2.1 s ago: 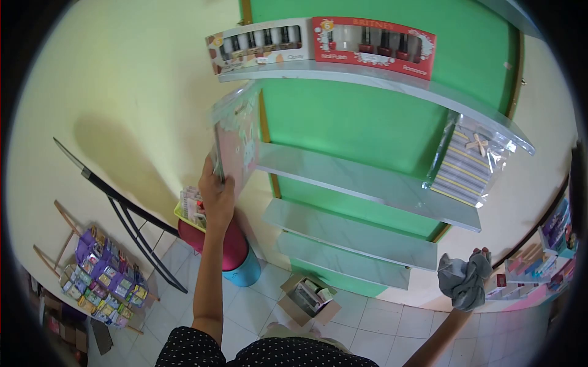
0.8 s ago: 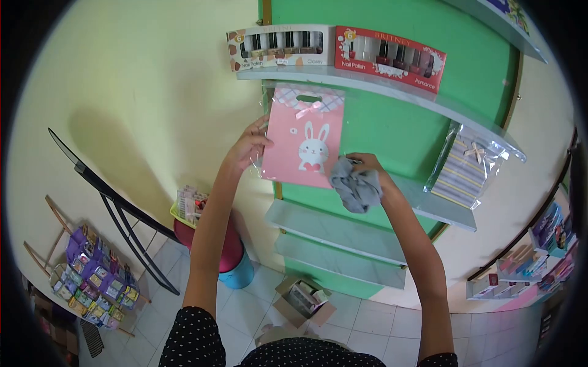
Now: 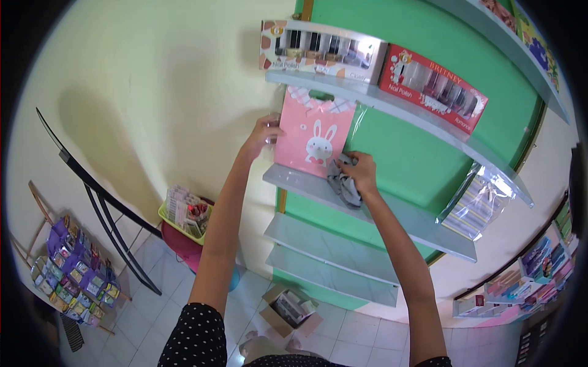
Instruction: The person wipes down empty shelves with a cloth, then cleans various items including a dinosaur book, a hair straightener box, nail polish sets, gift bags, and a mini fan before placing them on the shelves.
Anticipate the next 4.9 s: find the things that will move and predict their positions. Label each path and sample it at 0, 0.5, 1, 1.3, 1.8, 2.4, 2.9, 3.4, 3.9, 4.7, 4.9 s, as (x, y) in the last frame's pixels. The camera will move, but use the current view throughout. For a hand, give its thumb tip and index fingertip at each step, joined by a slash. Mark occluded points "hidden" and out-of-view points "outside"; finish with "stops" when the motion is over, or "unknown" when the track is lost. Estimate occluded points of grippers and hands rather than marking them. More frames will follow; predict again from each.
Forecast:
grey cleaning cloth: (344, 182) (318, 321) (313, 323) (317, 319) (316, 318) (322, 330) (367, 289) (407, 297) (425, 227) (409, 232) (409, 231)
mini fan box: (308, 307) (308, 307) (308, 307) (311, 308) (309, 306) (294, 329) (336, 281) (369, 272) (427, 177) (417, 180) (415, 179)
left hand: (283, 134)/(287, 120) (225, 283)/(225, 292) (274, 355)/(271, 358) (274, 360)/(271, 363) (268, 361)/(269, 361) (288, 342)/(291, 328) (333, 295)/(334, 287) (367, 274)/(363, 254) (426, 173)/(414, 154) (416, 183)/(396, 155) (413, 180)/(389, 151)
right hand: (339, 164)/(347, 155) (313, 310)/(316, 309) (309, 319)/(314, 314) (312, 314)/(319, 308) (313, 311)/(321, 306) (310, 330)/(309, 316) (343, 307)/(350, 287) (402, 297)/(414, 278) (431, 207)/(444, 193) (415, 210)/(429, 196) (414, 210)/(430, 196)

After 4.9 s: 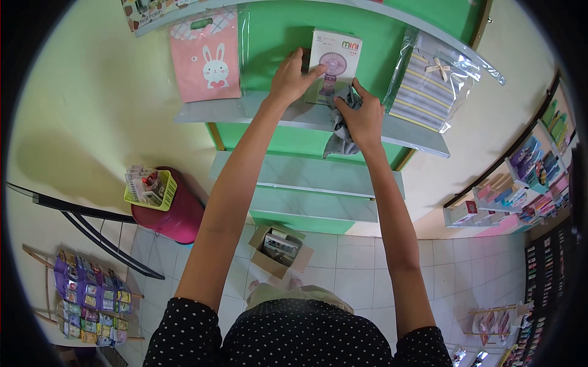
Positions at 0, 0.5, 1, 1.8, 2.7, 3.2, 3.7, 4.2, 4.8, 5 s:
grey cleaning cloth: (341, 127) (312, 222) (293, 263) (292, 252) (287, 247) (282, 189) (311, 210) (346, 271) (301, 259) (292, 261)
white and pink nail polish set: (280, 245) (280, 245) (280, 245) (278, 244) (249, 258) (275, 215) (284, 218) (308, 281) (288, 238) (285, 234)
left hand: (328, 69)/(296, 50) (243, 181)/(224, 165) (270, 310)/(265, 305) (268, 324)/(266, 322) (236, 272)/(243, 265) (249, 231)/(254, 228) (275, 241)/(276, 226) (279, 291)/(295, 265) (282, 225)/(281, 209) (267, 228)/(290, 220)
right hand: (338, 101)/(357, 82) (312, 211)/(317, 199) (289, 260)/(288, 253) (286, 248)/(290, 241) (272, 240)/(273, 235) (275, 212)/(274, 198) (311, 196)/(308, 189) (323, 274)/(311, 272) (289, 256)/(301, 226) (286, 261)/(297, 225)

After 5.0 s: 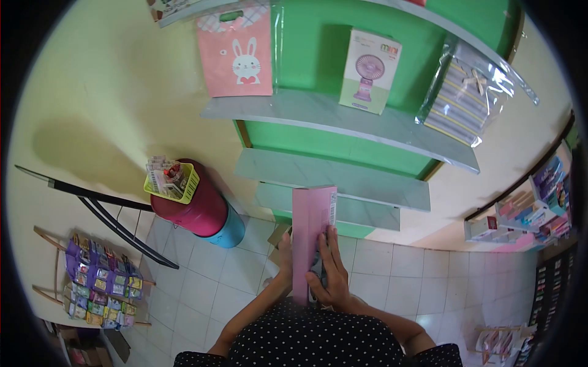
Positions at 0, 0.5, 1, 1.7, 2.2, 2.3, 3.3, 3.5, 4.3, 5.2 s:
grey cleaning cloth: (318, 271) (323, 296) (406, 296) (554, 125) (533, 98) (534, 98) (385, 214) (364, 224) (365, 233) (404, 269)
mini fan box: (369, 72) (369, 72) (369, 72) (369, 72) (369, 72) (369, 72) (342, 213) (330, 210) (339, 200) (371, 69)
white and pink nail polish set: (311, 240) (315, 246) (364, 195) hidden (501, 25) (492, 27) stops
left hand: (294, 233)/(317, 226) (290, 239)/(310, 223) (332, 163)/(373, 157) unknown
right hand: (311, 270)/(326, 234) (306, 257)/(301, 231) (378, 309)/(418, 267) unknown

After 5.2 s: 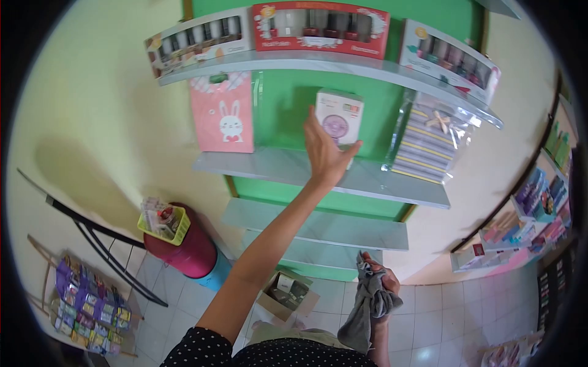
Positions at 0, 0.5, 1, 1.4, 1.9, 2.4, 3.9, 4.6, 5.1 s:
grey cleaning cloth: (369, 303) (364, 300) (364, 295) (361, 280) (279, 272) (303, 271) (334, 275) (280, 181) (278, 179)
pink bunny gift bag pack: (224, 113) (221, 112) (195, 119) (166, 208) (272, 252) (294, 247) (290, 247) (226, 122) (231, 113)
left hand: (359, 143)/(309, 110) (257, 129)/(219, 106) (203, 162)/(191, 128) (179, 258)/(153, 218) (267, 298)/(255, 256) (294, 298)/(285, 260) (262, 270)/(254, 246) (204, 127)/(203, 109) (208, 122)/(208, 110)
right hand: (386, 279)/(371, 269) (381, 273)/(367, 266) (380, 270)/(366, 263) (373, 260)/(364, 248) (279, 256)/(273, 241) (272, 282)/(301, 238) (339, 257)/(350, 236) (260, 149)/(266, 140) (262, 143)/(269, 129)

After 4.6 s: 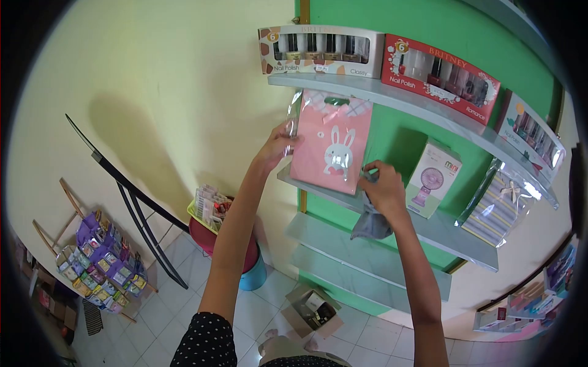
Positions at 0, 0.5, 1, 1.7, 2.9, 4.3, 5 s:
grey cleaning cloth: (372, 217) (366, 213) (496, 278) (510, 270) (375, 305) (488, 311) (500, 265)
striped gift bag pack: (498, 205) (498, 205) (498, 205) (502, 218) (373, 297) (487, 240) (499, 196)
left hand: (303, 139)/(303, 119) (305, 134)/(305, 122) (271, 196)/(261, 175) (317, 265)/(313, 243) (353, 327)/(362, 301) (469, 252)/(477, 222) (477, 216)/(473, 194)
right hand: (362, 181)/(367, 172) (361, 173)/(369, 161) (513, 241)/(526, 238) (516, 240)/(514, 241) (375, 300)/(386, 280) (496, 282)/(497, 275) (515, 234)/(516, 226)

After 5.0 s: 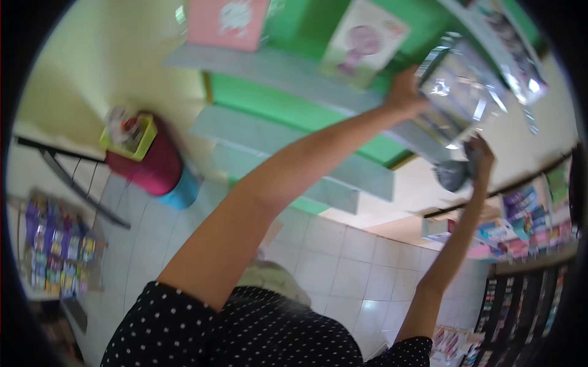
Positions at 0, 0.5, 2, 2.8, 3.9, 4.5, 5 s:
grey cleaning cloth: (455, 172) (277, 255) (238, 230) (265, 221) (245, 79) (248, 79) (221, 128)
pale cream box with barcode: (249, 205) (249, 205) (223, 226) (275, 183) (224, 21) (218, 21) (196, 20)
left hand: (429, 104)/(423, 77) (247, 253)/(240, 235) (207, 218)/(208, 209) (262, 186)/(264, 162) (204, 21)/(204, 6) (203, 27)/(197, 13) (154, 104)/(142, 95)
right hand: (473, 141)/(474, 135) (274, 245)/(276, 238) (226, 215)/(231, 209) (273, 211)/(275, 176) (222, 46)/(244, 31) (223, 48)/(254, 35) (201, 114)/(220, 102)

